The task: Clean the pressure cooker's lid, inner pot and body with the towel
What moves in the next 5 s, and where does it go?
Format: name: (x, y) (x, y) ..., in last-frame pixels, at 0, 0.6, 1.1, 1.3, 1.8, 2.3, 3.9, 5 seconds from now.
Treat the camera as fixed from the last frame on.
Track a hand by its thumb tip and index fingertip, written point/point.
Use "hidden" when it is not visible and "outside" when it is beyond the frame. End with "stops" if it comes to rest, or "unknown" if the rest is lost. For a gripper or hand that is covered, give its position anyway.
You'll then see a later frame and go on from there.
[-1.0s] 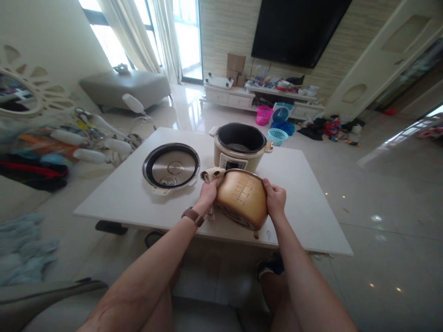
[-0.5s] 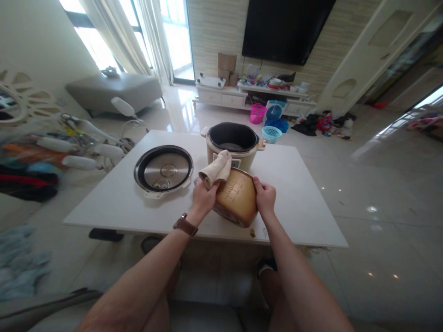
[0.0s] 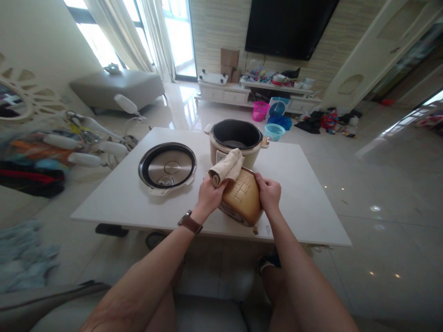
beige patterned towel: (227, 167) (223, 168) (218, 170) (211, 177) (233, 171) (209, 171) (202, 176) (206, 174)
left hand: (228, 178)/(226, 170) (227, 180)/(227, 170) (223, 176)/(222, 171) (217, 176)/(218, 175) (236, 185)/(234, 173) (215, 173)/(214, 169) (207, 172)/(209, 172) (212, 173)/(212, 171)
right hand: (256, 173)/(263, 191) (260, 173)/(263, 186) (260, 173)/(269, 190) (261, 173)/(270, 190) (259, 173)/(266, 189) (259, 174)/(266, 189) (270, 173)/(267, 189) (261, 173)/(267, 189)

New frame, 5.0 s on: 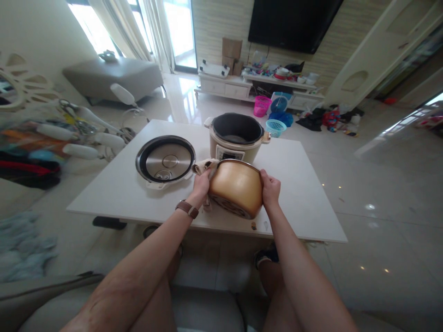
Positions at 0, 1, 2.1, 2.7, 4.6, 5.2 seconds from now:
beige patterned towel: (205, 169) (217, 161) (216, 158) (222, 162) (208, 167) (228, 162)
left hand: (211, 167)/(211, 165) (220, 168)/(219, 162) (218, 165)/(217, 161) (227, 175)/(224, 163) (214, 166)/(215, 165) (229, 174)/(228, 164)

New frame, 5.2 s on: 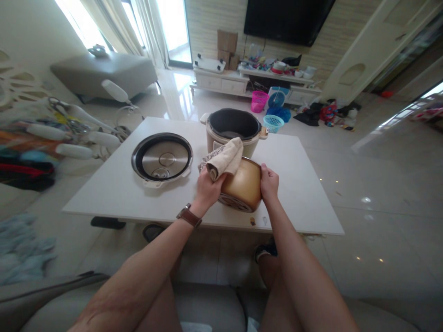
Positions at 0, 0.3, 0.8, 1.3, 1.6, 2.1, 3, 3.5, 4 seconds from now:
beige patterned towel: (225, 159) (203, 165) (226, 162) (205, 162) (205, 164) (205, 167) (208, 159) (219, 157) (211, 155)
left hand: (227, 171)/(225, 161) (207, 164)/(209, 161) (231, 175)/(229, 163) (209, 164)/(210, 161) (211, 165)/(211, 162) (211, 166)/(213, 165) (213, 163)/(213, 159) (224, 169)/(222, 159) (215, 162)/(214, 158)

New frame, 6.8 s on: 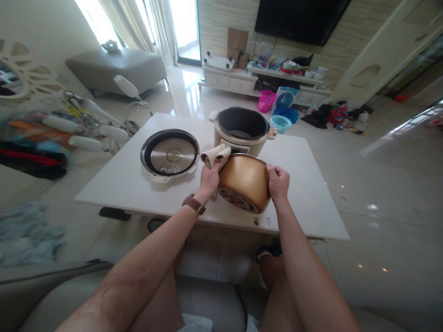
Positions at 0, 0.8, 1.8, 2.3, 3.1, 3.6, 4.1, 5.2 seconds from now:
beige patterned towel: (216, 156) hidden (235, 168) (299, 163) (268, 157) (260, 157) (260, 157) (266, 162)
right hand: (268, 162)/(273, 178) (270, 164)/(271, 177) (266, 162)/(255, 161) (320, 167)/(311, 154) (267, 175)/(268, 163) (263, 176)/(263, 160) (263, 172)/(265, 158) (266, 171)/(262, 173)

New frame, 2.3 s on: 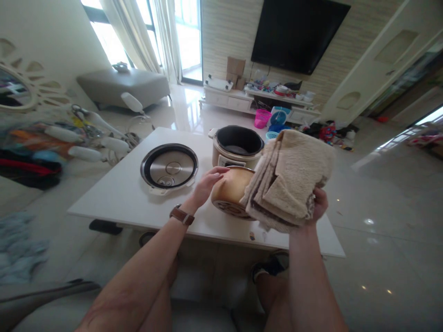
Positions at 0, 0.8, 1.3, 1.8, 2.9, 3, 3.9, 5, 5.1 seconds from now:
golden inner pot: (233, 193) (239, 191) (236, 195) (236, 196) (233, 193) (230, 194) (230, 193) (229, 195) (227, 200)
beige patterned towel: (289, 180) (262, 173) (255, 172) (255, 172) (261, 178) (259, 177) (255, 175) (250, 172) (243, 175)
left hand: (220, 175)/(230, 173) (228, 179)/(229, 168) (227, 175)/(222, 183) (228, 174)/(222, 183) (218, 174)/(214, 180) (220, 174)/(215, 181) (220, 172)/(213, 182) (222, 172)/(216, 183) (222, 173)/(216, 183)
right hand: (308, 185)/(300, 172) (261, 190)/(262, 179) (258, 191)/(257, 175) (258, 187)/(260, 173) (260, 185)/(257, 187) (259, 185)/(255, 187) (255, 185)/(253, 182) (250, 190)/(250, 177) (245, 195)/(241, 179)

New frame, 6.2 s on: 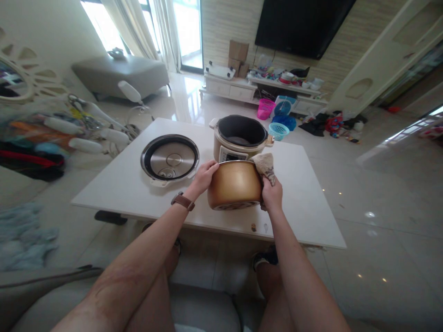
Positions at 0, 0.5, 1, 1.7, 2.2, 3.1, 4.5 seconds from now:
golden inner pot: (235, 185) (228, 194) (233, 185) (238, 184) (231, 190) (236, 183) (234, 183)
beige patterned towel: (264, 167) (242, 166) (260, 166) (267, 167) (247, 165) (264, 166) (252, 161)
right hand: (264, 176)/(261, 178) (245, 187)/(242, 171) (261, 176)/(258, 175) (267, 175)/(264, 177) (248, 185)/(246, 170) (265, 175)/(261, 176) (256, 177)/(255, 168)

